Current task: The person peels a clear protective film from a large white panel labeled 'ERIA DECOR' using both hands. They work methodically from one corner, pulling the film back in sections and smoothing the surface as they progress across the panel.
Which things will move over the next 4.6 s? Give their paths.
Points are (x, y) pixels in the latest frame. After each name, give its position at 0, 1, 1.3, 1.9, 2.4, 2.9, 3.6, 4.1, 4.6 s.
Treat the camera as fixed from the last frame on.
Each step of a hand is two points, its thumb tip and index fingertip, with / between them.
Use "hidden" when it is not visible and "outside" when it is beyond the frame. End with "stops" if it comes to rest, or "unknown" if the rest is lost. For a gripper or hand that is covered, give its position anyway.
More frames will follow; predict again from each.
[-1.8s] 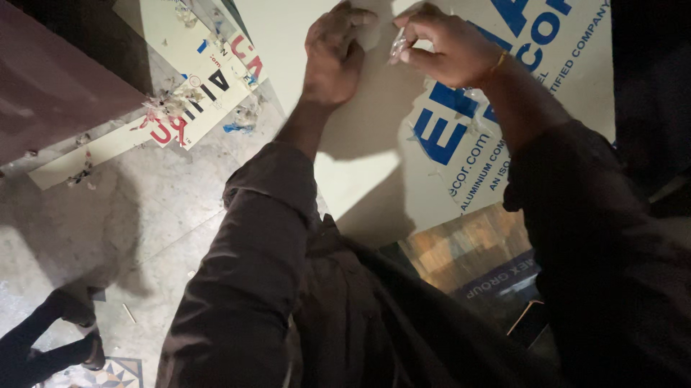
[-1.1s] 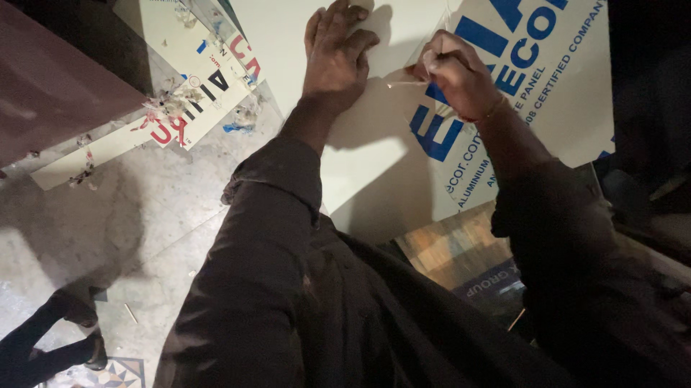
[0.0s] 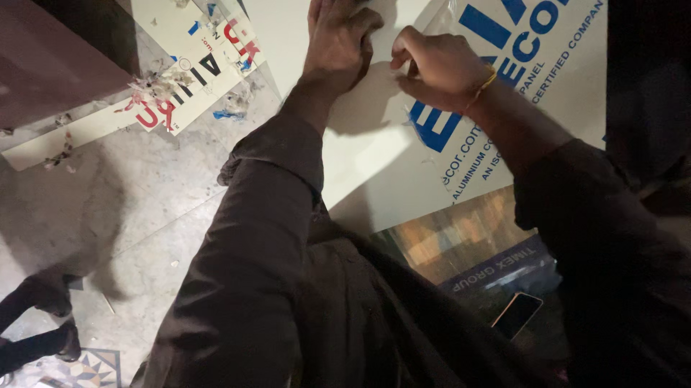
clear protective film with blue lettering: (507, 86) (492, 102) (492, 102) (493, 118) (495, 121) (503, 85) (505, 118) (488, 105) (505, 102)
left hand: (363, 35)/(377, 23) (366, 33)/(376, 22) (366, 35)/(377, 24) (387, 45)/(382, 11) (408, 28)/outside (406, 27)/outside (405, 30)/outside (407, 28)/outside (403, 30)/outside
right hand: (401, 76)/(399, 58) (411, 80)/(402, 67) (421, 85)/(415, 84) (422, 94)/(405, 75) (441, 99)/(434, 84) (518, 137)/(506, 120) (442, 68)/(425, 57) (481, 95)/(473, 84) (577, 175)/(563, 140)

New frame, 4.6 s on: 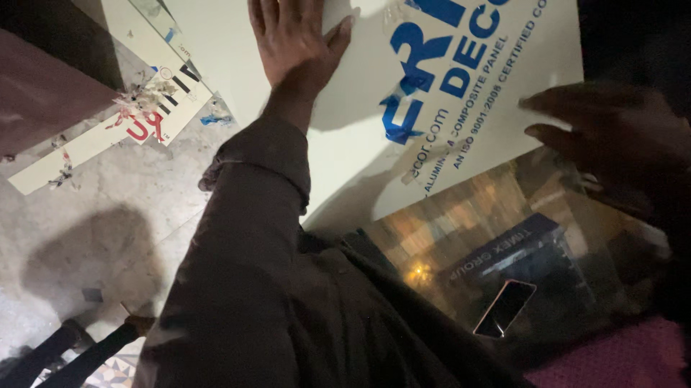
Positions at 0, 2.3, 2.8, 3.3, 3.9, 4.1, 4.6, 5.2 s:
clear protective film with blue lettering: (459, 86) (466, 75) (449, 75) stops
crumpled scrap of blue and clear film: hidden hidden (570, 111) (377, 176) (272, 179) (273, 177) (275, 175) (277, 171)
left hand: (346, 19)/outside (344, 27)/(313, 16) unknown
right hand: (542, 158)/(522, 122) (424, 158)/(422, 148) (504, 169)/(493, 160) (390, 184)/(403, 167) (278, 198)/(294, 144) (235, 164)/(270, 112) (196, 164)/(249, 103) (260, 192)/(286, 175)

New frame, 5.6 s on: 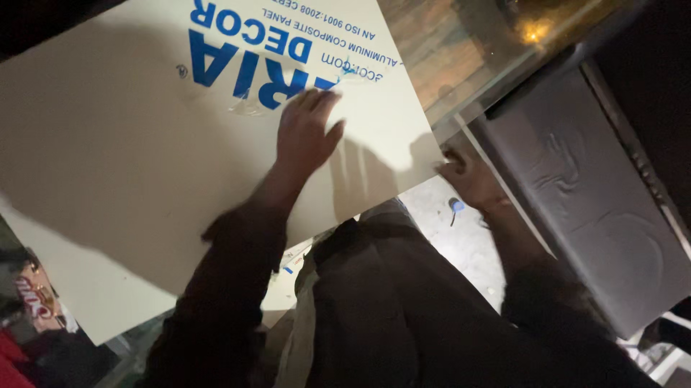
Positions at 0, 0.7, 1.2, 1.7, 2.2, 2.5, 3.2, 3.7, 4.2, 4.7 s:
left hand: (342, 123)/(337, 94) (368, 82)/(366, 75) (368, 70)/(362, 67) (373, 73)/(362, 60) (368, 66)/(360, 55) (373, 72)/(359, 49) (375, 51)/(368, 49) (370, 49)/(363, 40) (387, 35)/(376, 22) (372, 34)/(368, 35)
right hand: (435, 164)/(438, 152) (421, 140)/(438, 122) (378, 76)/(378, 64) (374, 61)/(375, 52) (382, 77)/(378, 48) (384, 48)/(384, 39) (393, 53)/(388, 39) (396, 36)/(390, 28) (385, 35)/(389, 25) (391, 35)/(381, 22)

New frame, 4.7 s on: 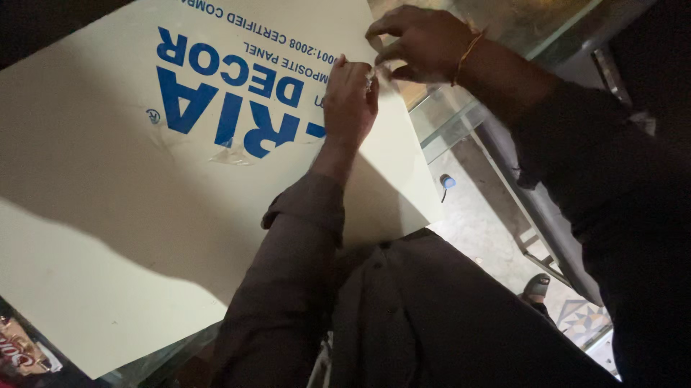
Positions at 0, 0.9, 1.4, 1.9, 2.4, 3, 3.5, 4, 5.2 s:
clear protective film with blue lettering: (257, 84) (254, 78) (256, 80) (255, 77) (250, 75) (241, 73) (235, 62) (204, 5) (255, 77)
left hand: (375, 73)/(370, 75) (377, 71)/(355, 76) (355, 67)/(344, 46) (350, 64)/(343, 55) (353, 74)/(349, 72) (315, 24)/outside (321, 27)/outside (317, 29)/outside (351, 25)/(342, 25)
right hand: (397, 74)/(385, 59) (378, 54)/(378, 45) (388, 63)/(370, 38) (363, 37)/(366, 25) (344, 43)/(360, 62) (356, 51)/(360, 59) (340, 33)/(343, 44) (347, 59)/(326, 46) (352, 6)/(355, 20)

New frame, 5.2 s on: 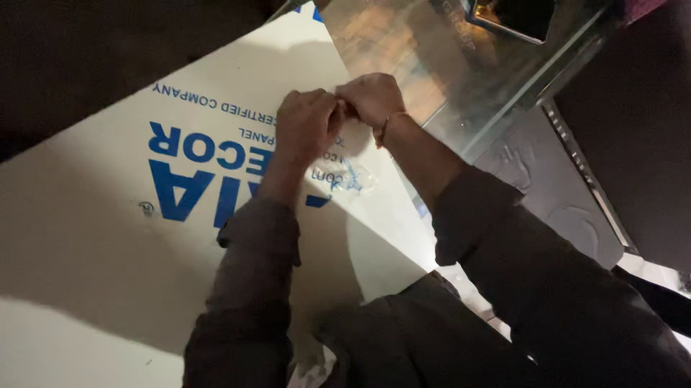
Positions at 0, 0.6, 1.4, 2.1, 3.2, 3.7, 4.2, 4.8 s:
clear protective film with blue lettering: (250, 160) (245, 171) (237, 167) (284, 168) (281, 166) (278, 162) (266, 157) (264, 160)
left hand: (341, 109)/(333, 109) (284, 87)/(293, 95) (288, 49)/(292, 65) (318, 55)/(303, 67) (320, 51)/(308, 57) (315, 44)/(306, 52) (301, 60)/(293, 68) (269, 31)/(269, 45)
right hand: (338, 88)/(342, 99) (331, 95)/(330, 94) (323, 108)/(323, 98) (321, 112)/(321, 105) (331, 44)/(322, 34) (324, 44)/(308, 27) (315, 69)/(312, 39) (276, 66)/(281, 37)

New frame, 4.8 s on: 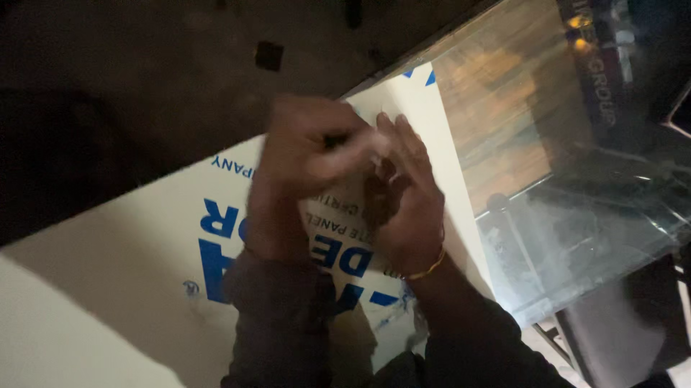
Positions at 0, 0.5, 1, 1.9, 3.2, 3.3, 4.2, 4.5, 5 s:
clear protective film with blue lettering: (324, 232) (326, 224) (325, 227) (326, 226) (332, 249) stops
left hand: (372, 127)/(365, 136) (340, 86)/(322, 109) (343, 94)/(329, 116) (347, 92)/(328, 107) (348, 100)/(333, 102) (350, 102)/(334, 101) (437, 91)/(423, 75) (438, 87)/(423, 83) (445, 79)/(416, 75)
right hand: (369, 162)/(381, 120) (430, 156)/(394, 142) (412, 185)/(375, 186) (345, 370)/(337, 315) (438, 72)/(447, 75) (447, 57)/(449, 65) (543, 17)/(546, 1) (535, 15)/(534, 9) (529, 11)/(533, 2)

